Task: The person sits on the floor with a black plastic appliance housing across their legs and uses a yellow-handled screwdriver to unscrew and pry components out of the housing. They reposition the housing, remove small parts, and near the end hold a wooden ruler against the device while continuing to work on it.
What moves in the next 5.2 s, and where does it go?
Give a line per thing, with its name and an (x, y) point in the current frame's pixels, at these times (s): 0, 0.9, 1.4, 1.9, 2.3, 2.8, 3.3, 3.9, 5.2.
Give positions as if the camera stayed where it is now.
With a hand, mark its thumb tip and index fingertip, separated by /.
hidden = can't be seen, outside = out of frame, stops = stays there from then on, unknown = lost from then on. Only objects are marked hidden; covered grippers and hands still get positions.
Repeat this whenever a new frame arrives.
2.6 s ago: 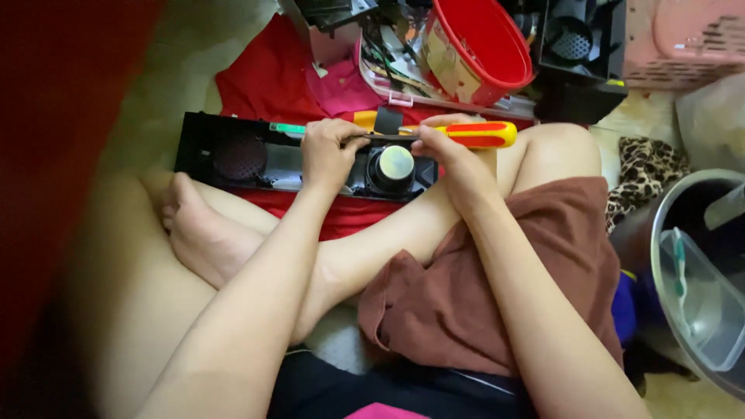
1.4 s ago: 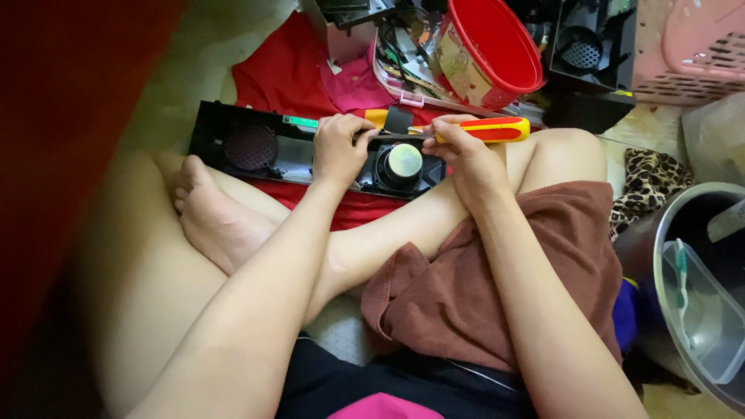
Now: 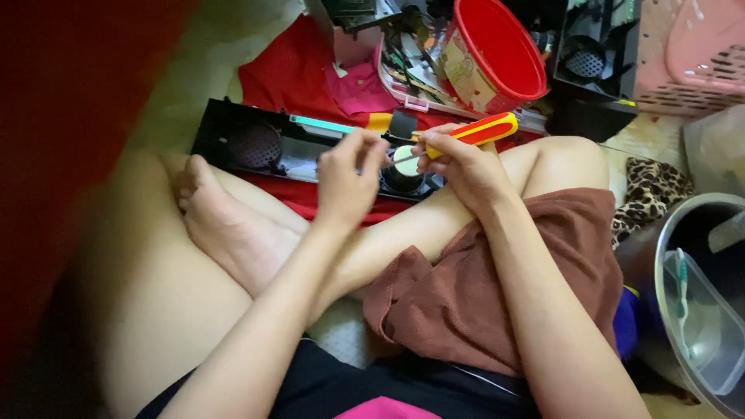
yellow and red screwdriver: (461, 139) (423, 135) (421, 137) (417, 138) (415, 138) (413, 137) (383, 130) (349, 121) (353, 112)
left hand: (387, 144)/(388, 150) (424, 193)/(420, 189) (423, 190)/(421, 184) (417, 182)/(416, 178) (415, 180)/(416, 172) (415, 176)/(416, 168) (392, 156)/(392, 151) (361, 141)/(357, 137) (362, 133)/(362, 131)
right hand: (425, 133)/(425, 131) (397, 141)/(408, 151) (397, 134)/(405, 148) (388, 140)/(401, 158) (389, 139)/(401, 157) (391, 134)/(401, 156) (423, 116)/(425, 121) (421, 123)/(420, 127) (428, 78)/(442, 87)

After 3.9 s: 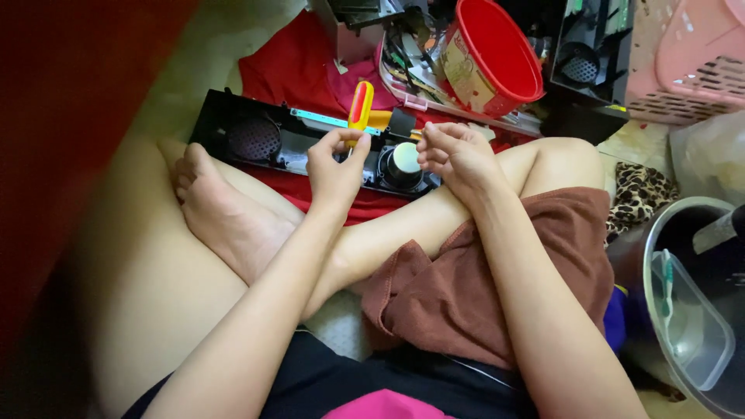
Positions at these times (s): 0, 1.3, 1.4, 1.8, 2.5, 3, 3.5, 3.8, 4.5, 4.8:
yellow and red screwdriver: (357, 120) (363, 111) (371, 106) (395, 115) (350, 81) (311, 92) (309, 91) (299, 91) (308, 50) (286, 29)
long black plastic speaker housing: (310, 144) (310, 144) (310, 144) (310, 144) (319, 156) (317, 160) (315, 162) (317, 161) (312, 153) (319, 148)
left hand: (368, 140)/(364, 136) (371, 132)/(370, 130) (374, 128)/(373, 130) (360, 126)/(375, 129) (315, 198)/(316, 158) (318, 200)/(315, 165) (310, 192)/(313, 169) (310, 195)/(318, 167) (295, 139)/(288, 118) (311, 90)/(281, 47)
right hand: (427, 126)/(426, 129) (438, 82)/(450, 92) (415, 76)/(427, 115) (390, 95)/(400, 109) (344, 66)/(363, 66) (300, 83)/(322, 76) (298, 81)/(322, 72) (279, 86)/(304, 76) (296, 17)/(324, 1) (272, 19)/(292, 2)

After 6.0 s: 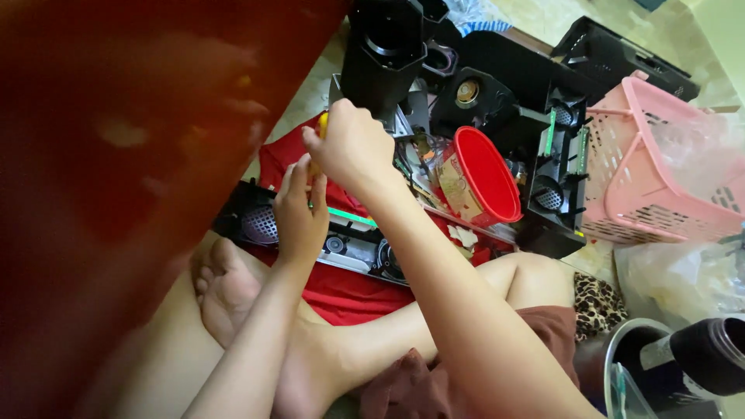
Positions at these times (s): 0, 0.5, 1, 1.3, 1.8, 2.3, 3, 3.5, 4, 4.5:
yellow and red screwdriver: (319, 145) (315, 158) (312, 160) (320, 170) (321, 183) (310, 165) (315, 166) (326, 161) (332, 158) (326, 155)
left hand: (322, 173)/(319, 153) (342, 209)/(294, 181) (328, 211)/(287, 190) (327, 213)/(288, 193) (325, 212)/(289, 190) (323, 189)/(307, 158) (329, 178)/(314, 159) (335, 173)/(329, 154) (339, 171)/(335, 141) (336, 165)/(322, 148)
right hand: (312, 131)/(335, 128) (303, 130)/(329, 124) (297, 156)/(310, 118) (331, 171)/(314, 146) (333, 164)/(322, 156) (319, 160)/(315, 154) (312, 131)/(340, 114) (338, 166)/(328, 155) (351, 152)/(336, 142) (329, 153)/(330, 125)

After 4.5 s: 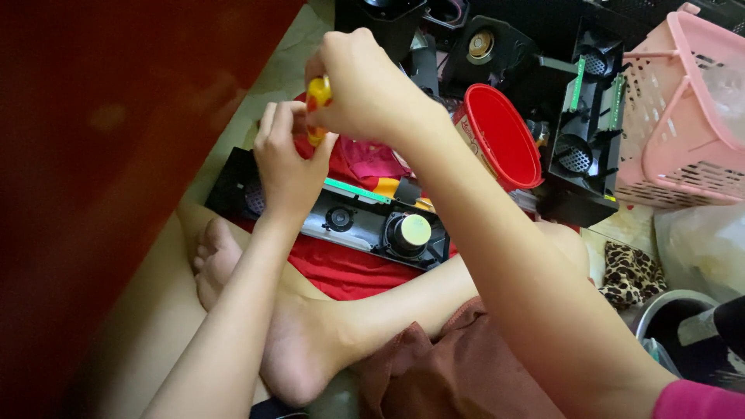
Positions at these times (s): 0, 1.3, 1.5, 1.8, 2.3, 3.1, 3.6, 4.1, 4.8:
yellow and red screwdriver: (317, 122) (331, 133) (331, 121) (328, 129) (320, 134) (324, 134) (317, 144) (340, 129) (402, 192)
left hand: (329, 133)/(313, 116) (337, 140)/(329, 110) (346, 147)/(331, 127) (344, 147)/(326, 123) (328, 144)/(322, 128) (332, 145)/(328, 137) (334, 149)/(332, 142) (308, 185)/(293, 155) (315, 176)/(315, 174)
right hand: (318, 120)/(317, 90) (331, 132)/(326, 112) (312, 126)/(326, 104) (321, 128)/(330, 98) (320, 138)/(320, 104) (322, 146)/(324, 120) (300, 138)/(305, 118) (331, 140)/(338, 112) (400, 181)/(409, 174)

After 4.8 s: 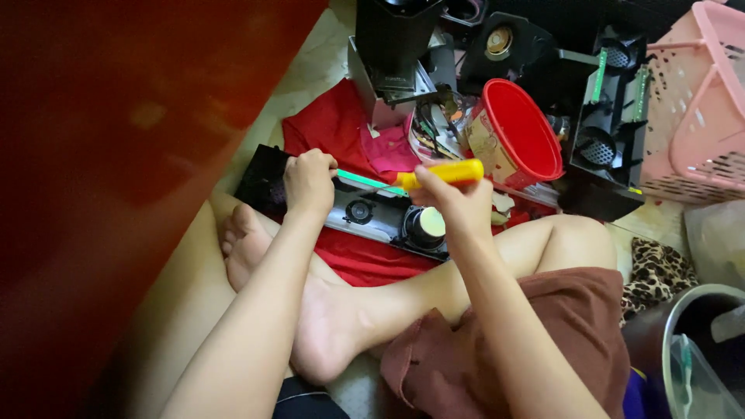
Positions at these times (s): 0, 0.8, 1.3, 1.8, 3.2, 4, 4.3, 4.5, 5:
yellow and red screwdriver: (419, 179) (464, 226) (468, 228) (463, 235) (463, 225) (410, 273) (402, 274) (405, 262) (405, 262)
narrow green and tan circuit board strip: (369, 182) (381, 185) (391, 179) (396, 176) (388, 137) (379, 180) (391, 180) (403, 172) (459, 201)
left hand: (338, 170)/(338, 168) (345, 180)/(345, 174) (355, 173)/(351, 165) (361, 171)/(358, 169) (354, 150)/(353, 144) (369, 203)/(379, 210) (367, 204)/(382, 212) (381, 204)/(391, 208) (418, 231)/(424, 231)
right hand: (416, 168)/(426, 163) (465, 210)/(466, 207) (459, 213)/(464, 209) (421, 232)/(434, 215) (430, 228)/(439, 213) (372, 284)/(388, 243) (369, 281)/(384, 235) (411, 220)/(403, 218) (418, 219)/(413, 231)

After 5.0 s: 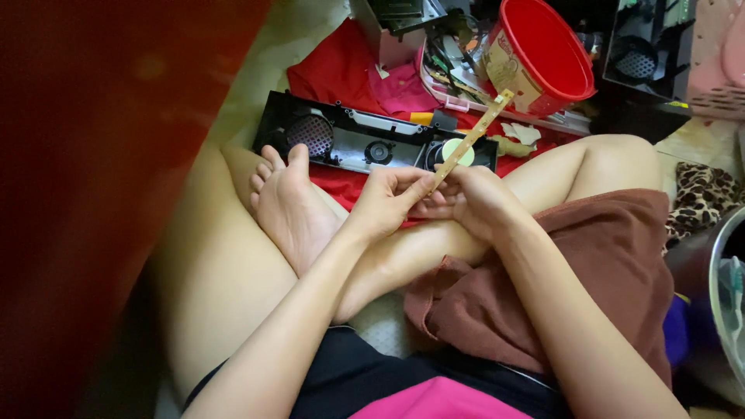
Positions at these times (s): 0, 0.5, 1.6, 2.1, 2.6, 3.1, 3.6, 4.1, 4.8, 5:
narrow green and tan circuit board strip: (470, 140) (466, 120) (459, 117) (448, 122) (440, 124) (422, 127) (400, 140) stops
left hand: (435, 179)/(442, 179) (434, 177)/(444, 178) (441, 186)/(444, 176) (441, 188)/(443, 178) (442, 188)/(442, 180) (438, 186)/(434, 185) (429, 169)/(419, 165) (427, 157)/(426, 164) (429, 159)/(419, 171) (428, 160)/(418, 171)

